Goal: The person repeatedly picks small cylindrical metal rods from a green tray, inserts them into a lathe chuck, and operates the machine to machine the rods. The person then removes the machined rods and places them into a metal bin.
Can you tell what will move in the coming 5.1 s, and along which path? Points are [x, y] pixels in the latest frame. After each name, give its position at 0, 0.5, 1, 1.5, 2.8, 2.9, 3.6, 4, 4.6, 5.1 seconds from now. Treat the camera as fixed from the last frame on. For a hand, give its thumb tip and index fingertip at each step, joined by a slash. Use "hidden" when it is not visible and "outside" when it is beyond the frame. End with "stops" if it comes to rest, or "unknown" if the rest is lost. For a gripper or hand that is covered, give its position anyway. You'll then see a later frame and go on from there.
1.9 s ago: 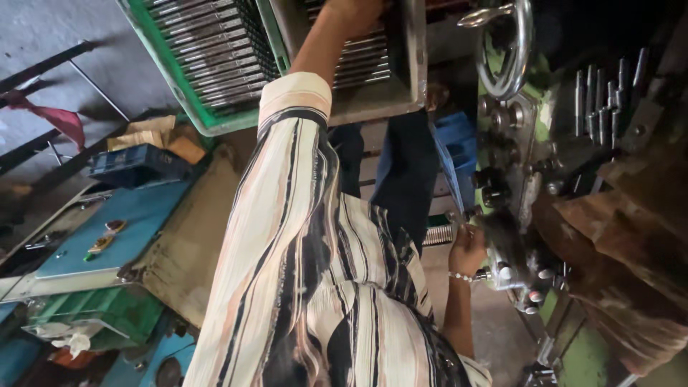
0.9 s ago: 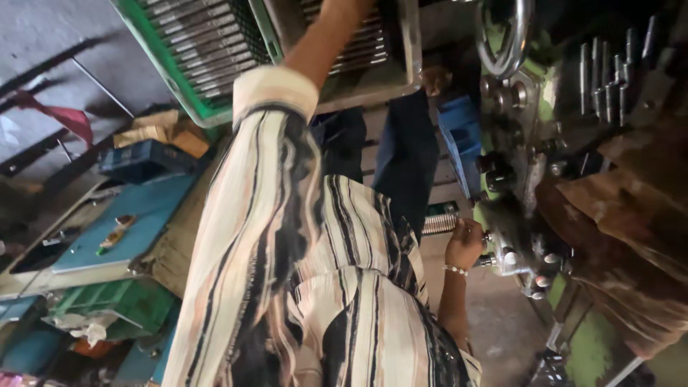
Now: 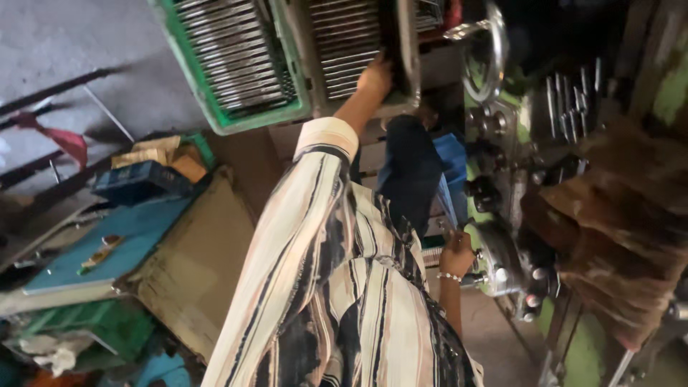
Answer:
steel rod: hidden hidden hidden hidden [364, 98] [368, 91] [566, 137] outside outside outside
metal drive dog clamp: [448, 227] [464, 228] [466, 231] [464, 233] hidden hidden [607, 241] outside outside outside
left hand: [383, 90]/[389, 82] [265, 102]/[252, 82] [276, 116]/[263, 101] [307, 64]/[297, 39] [366, 109]/[362, 115] [369, 106]/[361, 108] unknown
right hand: [454, 231]/[458, 232] [466, 224]/[470, 225] [465, 225]/[469, 228] [463, 230]/[468, 232] [492, 233]/[496, 235] [497, 227]/[501, 230] [610, 255]/[613, 254] outside outside outside

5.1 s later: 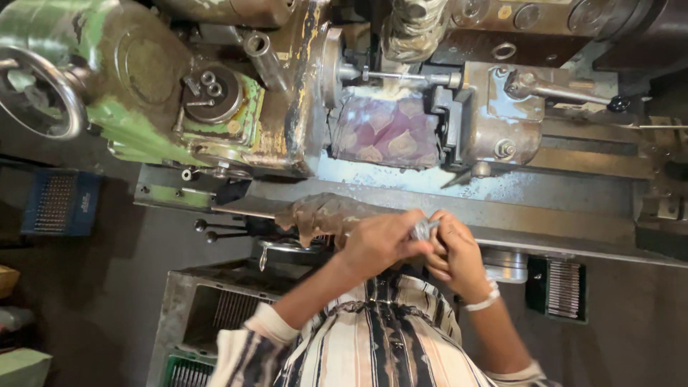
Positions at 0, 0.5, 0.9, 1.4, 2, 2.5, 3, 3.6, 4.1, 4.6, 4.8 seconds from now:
steel rod: [419, 233] [395, 179] [389, 198] [401, 179] [419, 175] [429, 153] [418, 147] [398, 108] [383, 82] [397, 72] [397, 74]
steel rod: [398, 76] [398, 76] [398, 76] [398, 76] [398, 76] [398, 76] [398, 76] [392, 85] [393, 94] [397, 82] [397, 84]
metal drive dog clamp: [425, 229] [402, 167] [399, 161] [410, 167] [425, 162] [436, 143] [422, 108] [380, 97] [357, 91] [360, 81] [360, 82]
hex key: [423, 212] [430, 189] [429, 176] [429, 182] [463, 191] [465, 170] hidden hidden hidden hidden hidden
tailstock lever with black knob: [570, 95] [570, 95] [570, 95] [570, 95] [570, 95] [570, 95] [570, 95] [556, 106] [565, 96] [562, 95] [574, 87]
left hand: [428, 254]/[416, 221] [403, 180]/[400, 180] [414, 169]/[410, 171] [436, 188]/[427, 190] [449, 190]/[436, 190] [455, 154]/[442, 172] [425, 117]/[424, 125] [384, 76]/[386, 76] [372, 79]/[370, 80] [373, 72]/[373, 72] [371, 76]/[374, 75]
right hand: [441, 227]/[427, 236] [454, 190]/[447, 200] [429, 182]/[436, 172] [445, 195]/[453, 186] [455, 179]/[501, 187] [456, 172]/[481, 169] [526, 132]/[530, 138] [580, 129]/[596, 129] [589, 112]/[608, 110] [585, 121]/[599, 121] [591, 105]/[617, 95]

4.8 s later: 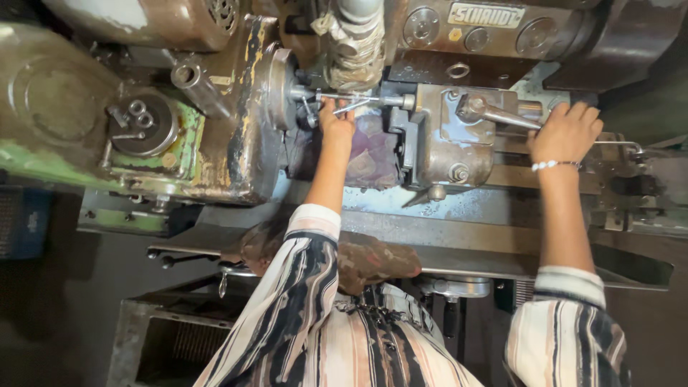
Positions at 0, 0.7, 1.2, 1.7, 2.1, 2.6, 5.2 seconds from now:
steel rod: [349, 97] [347, 113] stops
steel rod: [350, 106] [301, 160] [219, 303] [232, 314] [236, 329] [252, 325] hidden
metal drive dog clamp: hidden [284, 128] [212, 303] [223, 319] [225, 337] [235, 336] [356, 353]
left hand: [325, 98]/[328, 96] [303, 139]/[301, 130] [237, 284]/[242, 287] [259, 292]/[246, 305] [256, 305]/[244, 315] [270, 311]/[264, 315] outside
right hand: [534, 133]/[557, 125] [452, 256]/[449, 261] [331, 274]/[328, 278] [282, 285]/[278, 293] [283, 287]/[282, 304] [293, 301]/[284, 319] [382, 336]/[385, 332]

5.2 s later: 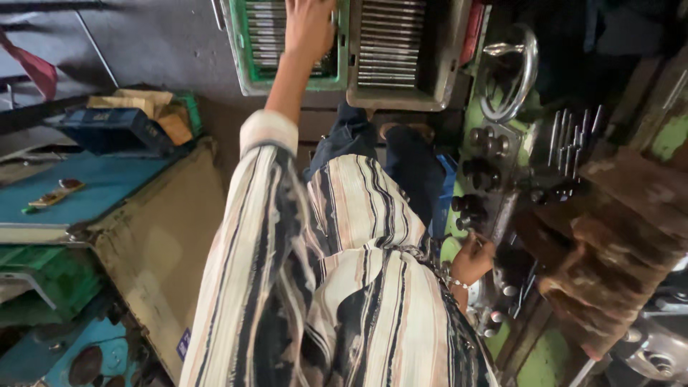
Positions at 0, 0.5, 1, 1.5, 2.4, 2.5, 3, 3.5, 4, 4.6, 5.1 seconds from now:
steel rod: hidden [328, 45] [605, 197] [604, 245] [665, 319] [578, 301] [673, 278] outside outside outside outside
metal drive dog clamp: [475, 239] [492, 231] [653, 213] [683, 257] [652, 301] [575, 294] outside outside outside outside hidden
hex key: hidden hidden hidden [650, 280] hidden hidden hidden outside outside outside hidden
left hand: [328, 33]/[329, 22] [329, 39]/[325, 29] [636, 210]/[621, 216] outside [668, 364]/outside [595, 341]/[636, 318] outside outside outside outside outside
right hand: [472, 233]/[476, 234] [486, 222]/[490, 224] [665, 247]/[658, 243] [645, 271]/[662, 284] [634, 287]/[607, 271] [564, 259]/[542, 274] outside outside outside outside outside

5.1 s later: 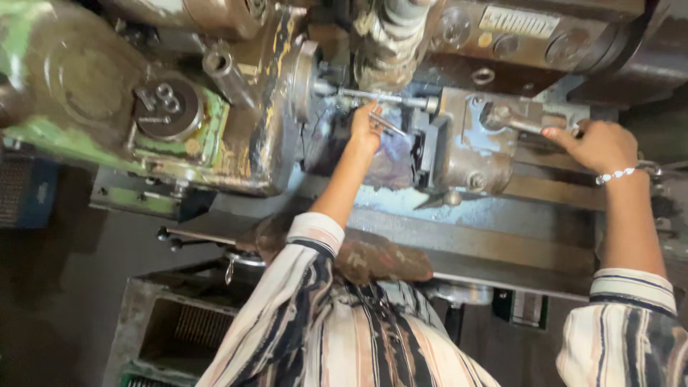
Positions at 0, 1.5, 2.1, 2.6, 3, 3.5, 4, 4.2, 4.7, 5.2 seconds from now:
steel rod: [372, 96] [382, 123] [373, 111] [374, 110] [371, 100] [368, 118] [357, 124] [276, 157] [210, 299] [188, 341]
steel rod: [387, 126] [379, 109] [367, 99] [367, 98] [370, 91] [375, 100] stops
metal drive dog clamp: [341, 92] [346, 116] [334, 105] [334, 106] [331, 103] [333, 112] [321, 110] [261, 149] [184, 333] outside
metal drive dog clamp: hidden [354, 99] [342, 92] [339, 93] [337, 88] [342, 99] [342, 99] [342, 99] [342, 99] hidden
tailstock lever with black knob: [532, 127] [537, 125] [536, 125] [537, 126] [531, 129] [541, 131] [545, 143] stops
left hand: [372, 101]/[373, 100] [362, 104]/[360, 105] [353, 92]/[352, 93] [355, 93]/[356, 93] [352, 86]/[353, 83] [336, 102]/[348, 98] [343, 98]/[340, 100] [282, 152]/[283, 148] [231, 289]/[227, 297] [215, 309]/[215, 316]
right hand: [549, 135]/[581, 142] [573, 140]/[578, 135] [572, 140]/[580, 135] [572, 139]/[580, 133] [560, 153]/[568, 145] [576, 148]/[605, 156] [467, 275]/[468, 268] [448, 250]/[451, 239] [308, 288]/[312, 287] [234, 303]/[235, 315]

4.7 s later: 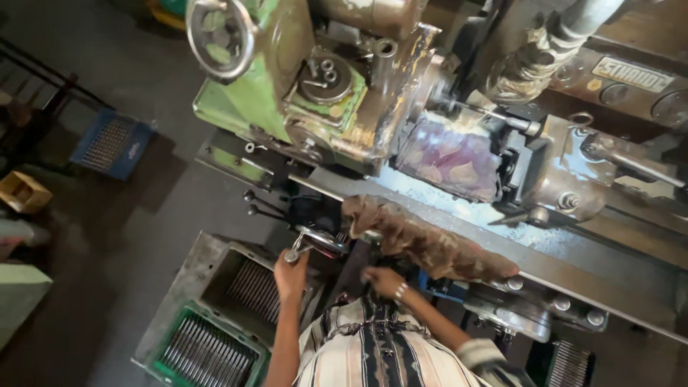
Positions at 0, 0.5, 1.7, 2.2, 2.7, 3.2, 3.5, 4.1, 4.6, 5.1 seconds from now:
steel rod: [295, 249] [289, 267] [350, 338] [314, 336] hidden hidden hidden hidden hidden hidden
steel rod: hidden hidden hidden hidden hidden hidden hidden hidden [239, 381] [259, 366]
metal drive dog clamp: [291, 257] [290, 265] [345, 312] [444, 320] [436, 327] [438, 338] [438, 345] hidden hidden hidden
left hand: [306, 251]/[300, 258] [303, 256]/[298, 264] [343, 313]/[353, 330] [317, 328]/[313, 325] [265, 374]/[252, 368] [266, 347]/[256, 332] [266, 343]/[256, 334] [272, 360]/[260, 343] [264, 369]/[257, 365] [255, 374]/[253, 376]
right hand: [363, 274]/[365, 276] [316, 256]/[314, 268] [348, 313]/[352, 310] [437, 319]/[445, 319] [430, 330]/[437, 329] [430, 338]/[436, 337] [429, 342]/[433, 339] [433, 347]/[438, 345] [436, 348]/[441, 347] [438, 346]/[444, 345]

